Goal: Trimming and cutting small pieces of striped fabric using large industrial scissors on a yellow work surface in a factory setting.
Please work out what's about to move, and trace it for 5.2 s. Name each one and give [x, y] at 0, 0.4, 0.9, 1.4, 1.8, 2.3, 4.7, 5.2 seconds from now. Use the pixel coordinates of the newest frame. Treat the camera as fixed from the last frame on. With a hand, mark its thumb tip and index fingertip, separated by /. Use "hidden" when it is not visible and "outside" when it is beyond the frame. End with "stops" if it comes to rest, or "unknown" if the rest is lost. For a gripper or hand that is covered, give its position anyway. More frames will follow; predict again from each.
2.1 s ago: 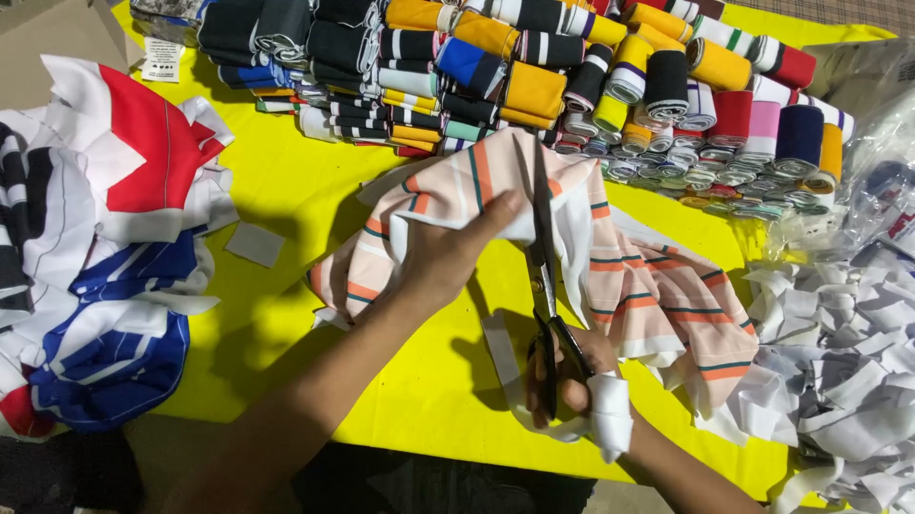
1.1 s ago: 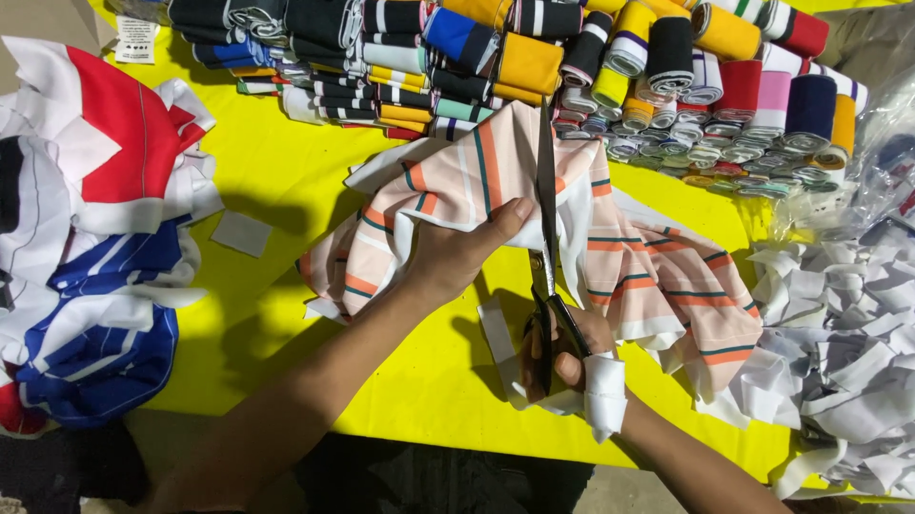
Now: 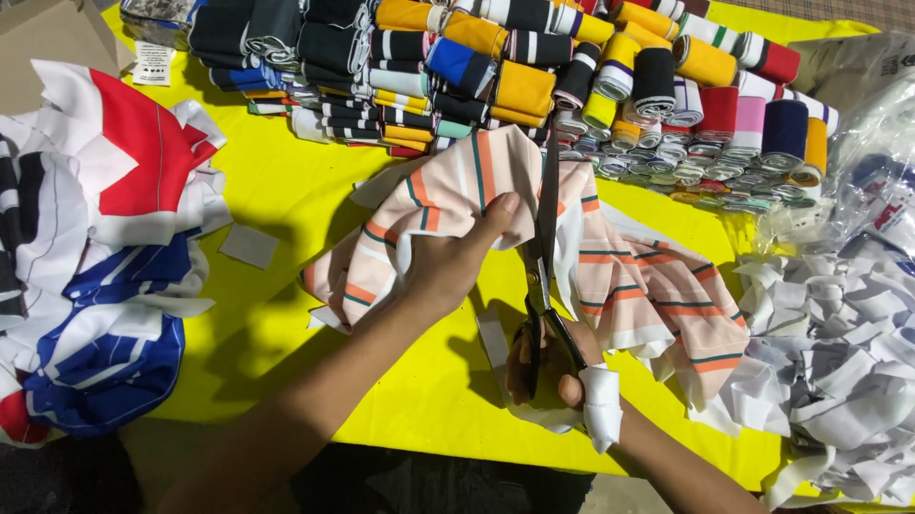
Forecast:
large black scissors: [540, 268] [540, 267] [539, 269] [544, 269] [541, 274] [595, 284] [563, 268] [563, 262]
peach striped fabric: [529, 240] [531, 240] [527, 239] [532, 239] [528, 240] [555, 224] hidden hidden
left hand: [508, 199]/[500, 239] [513, 211]/[485, 255] [517, 212]/[512, 220] [524, 224]/[519, 198] [528, 223]/[523, 217] [542, 309]/[496, 183] unknown
right hand: [538, 376]/[525, 362] [555, 375]/[527, 360] [535, 367]/[527, 376] [555, 378]/[528, 366] [533, 364]/[526, 374] [624, 421]/[584, 385] [568, 370]/[529, 355] [575, 365]/[536, 351]

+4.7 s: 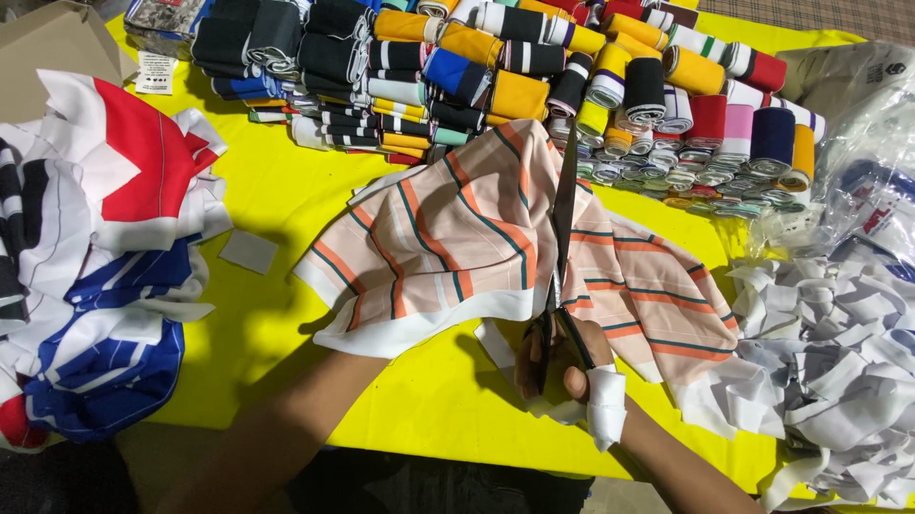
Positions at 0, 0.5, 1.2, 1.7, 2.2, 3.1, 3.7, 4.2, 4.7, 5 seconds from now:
large black scissors: [555, 274] [555, 268] [542, 277] [538, 274] [535, 279] [534, 278] [523, 282] [529, 283] [530, 282] [538, 281]
peach striped fabric: hidden hidden [536, 255] [526, 257] [523, 257] [522, 259] [536, 260] [541, 260] [548, 260] [555, 261]
right hand: [560, 376]/[522, 361] [567, 371]/[529, 357] [557, 384]/[530, 361] [552, 382]/[522, 361] [549, 383]/[523, 362] [547, 385]/[524, 364] [549, 396]/[522, 372] [555, 401]/[525, 371] [553, 391]/[522, 365] [563, 402]/[529, 375]

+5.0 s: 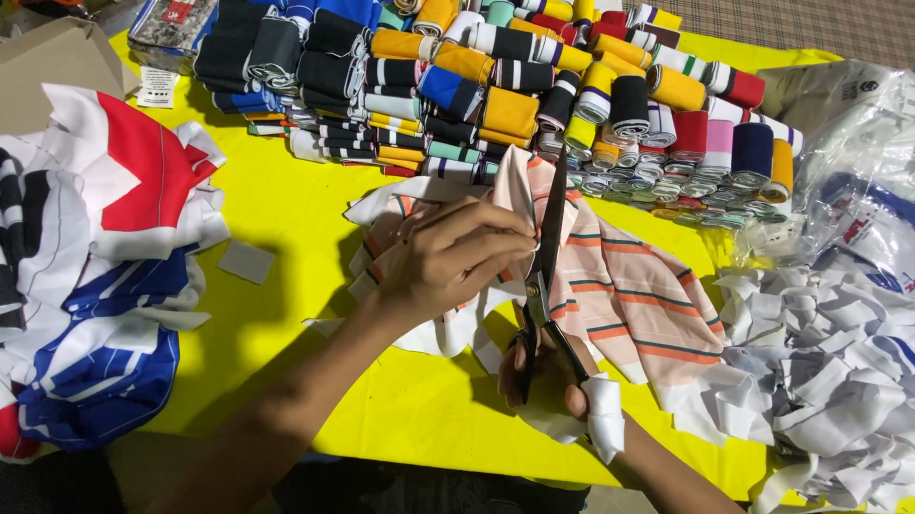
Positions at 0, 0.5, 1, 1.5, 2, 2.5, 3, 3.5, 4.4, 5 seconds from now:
large black scissors: [538, 288] [528, 293] [523, 293] [518, 295] [522, 300] [523, 297] [519, 299] [518, 316] [575, 208] [642, 192]
peach striped fabric: [555, 268] [545, 269] [541, 268] [538, 273] [543, 274] [540, 273] [537, 274] [537, 262] [528, 259] [505, 257]
left hand: [528, 247]/[535, 247] [499, 221]/[484, 214] [502, 197]/[496, 143] [492, 189]/[476, 169] [495, 244]/[483, 209] [500, 241]/[476, 204] [491, 225]/[476, 188] [433, 157]/[437, 141] [507, 260]/[491, 247] [500, 253]/[469, 155]
right hand: [564, 406]/[530, 381] [560, 397]/[526, 375] [567, 400]/[530, 380] [564, 392]/[528, 376] [585, 406]/[544, 389] [569, 398]/[534, 385] [559, 396]/[531, 387] [551, 360]/[544, 387] [528, 279]/[555, 270] [565, 260]/[603, 253]

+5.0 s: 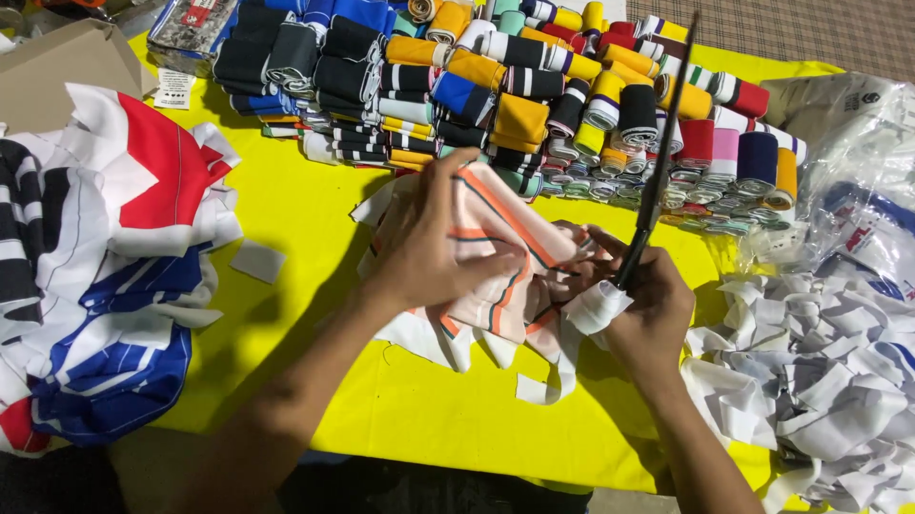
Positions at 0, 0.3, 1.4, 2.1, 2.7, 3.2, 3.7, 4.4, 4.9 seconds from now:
large black scissors: [650, 203] [668, 217] [576, 261] [550, 291] [546, 298] [546, 297] [542, 287] [538, 288] [540, 295]
left hand: [510, 261]/[481, 163] [498, 241]/[500, 230] [489, 240]/[480, 261] [485, 208]/[485, 217] [514, 281]/[523, 279] [461, 186]/[467, 175] [456, 195]/[455, 169] [485, 222]/[459, 166] [496, 225]/[461, 246]
right hand: [574, 268]/[610, 262] [571, 295]/[609, 291] [556, 338]/[572, 344] [611, 342]/[564, 364] [619, 376]/[552, 372] [609, 368]/[556, 370] [571, 357]/[556, 370] [560, 363]/[562, 369] [574, 383]/[564, 383]

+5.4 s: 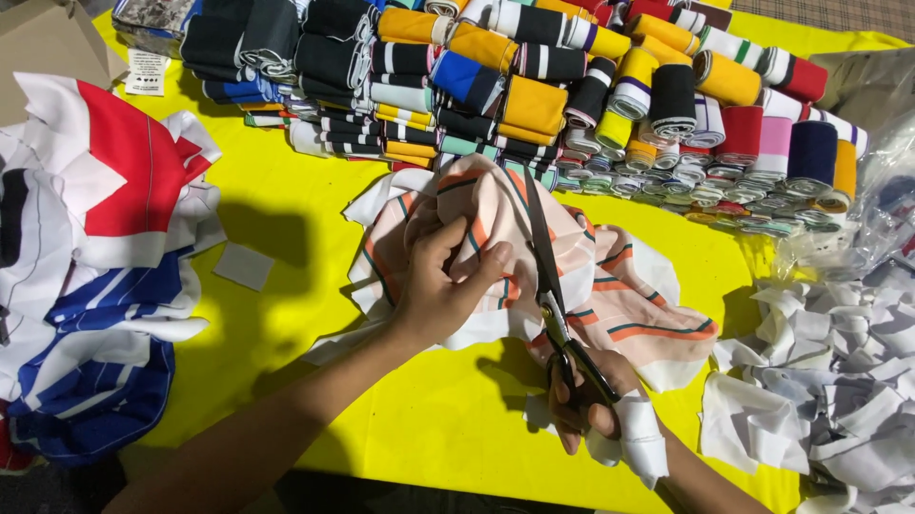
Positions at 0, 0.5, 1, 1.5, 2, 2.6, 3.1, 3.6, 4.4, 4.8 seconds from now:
left hand: [505, 247]/[472, 272] [509, 247]/[501, 259] [510, 245]/[469, 272] [510, 243]/[473, 267] [510, 243]/[479, 264] [493, 224]/[484, 216] [496, 227]/[489, 187] [501, 231]/[486, 168] stops
right hand: [596, 415]/[567, 398] [578, 406]/[568, 400] [569, 403]/[570, 405] [586, 412]/[573, 403] [571, 403]/[574, 403] [559, 400]/[580, 405] [582, 412]/[575, 405] [584, 412]/[575, 406] [568, 402]/[576, 407] [563, 400]/[575, 407]

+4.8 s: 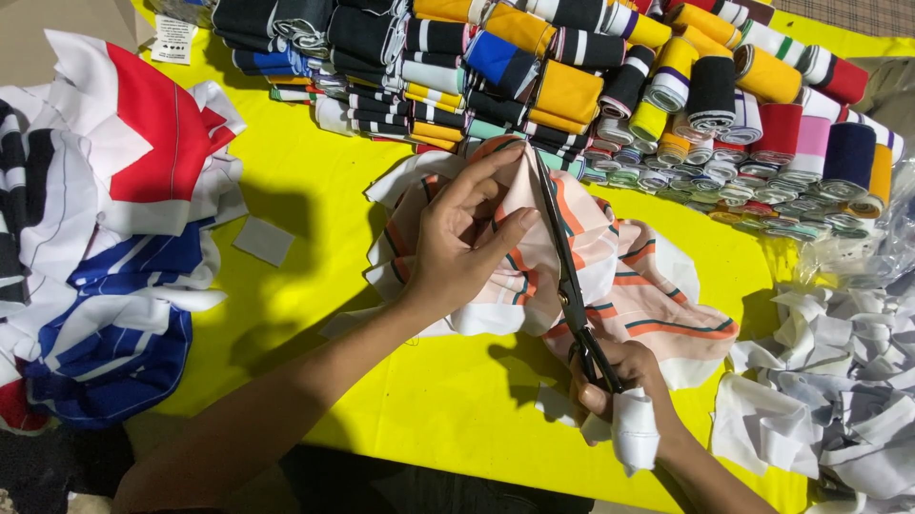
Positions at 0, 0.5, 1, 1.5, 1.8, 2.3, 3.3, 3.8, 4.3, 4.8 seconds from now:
large black scissors: [570, 291] [570, 289] [568, 288] [568, 291] [566, 291] [572, 288] [571, 287] [573, 289] [578, 295] [661, 215]
left hand: [530, 214]/[518, 149] [530, 219]/[515, 147] [530, 215]/[518, 145] [526, 209]/[517, 147] [527, 207]/[509, 139] [517, 200]/[501, 152] [524, 202]/[521, 160] [528, 204]/[520, 140] [461, 149]/[464, 139] [556, 270]/[571, 190]
right hand: [578, 389]/[587, 397] [578, 382]/[587, 392] [569, 376]/[588, 386] [576, 389]/[583, 393] [578, 391]/[586, 396] [580, 387]/[587, 389] [571, 381]/[568, 370] [584, 387]/[590, 390] [694, 317]/[660, 348] [564, 295]/[596, 292]

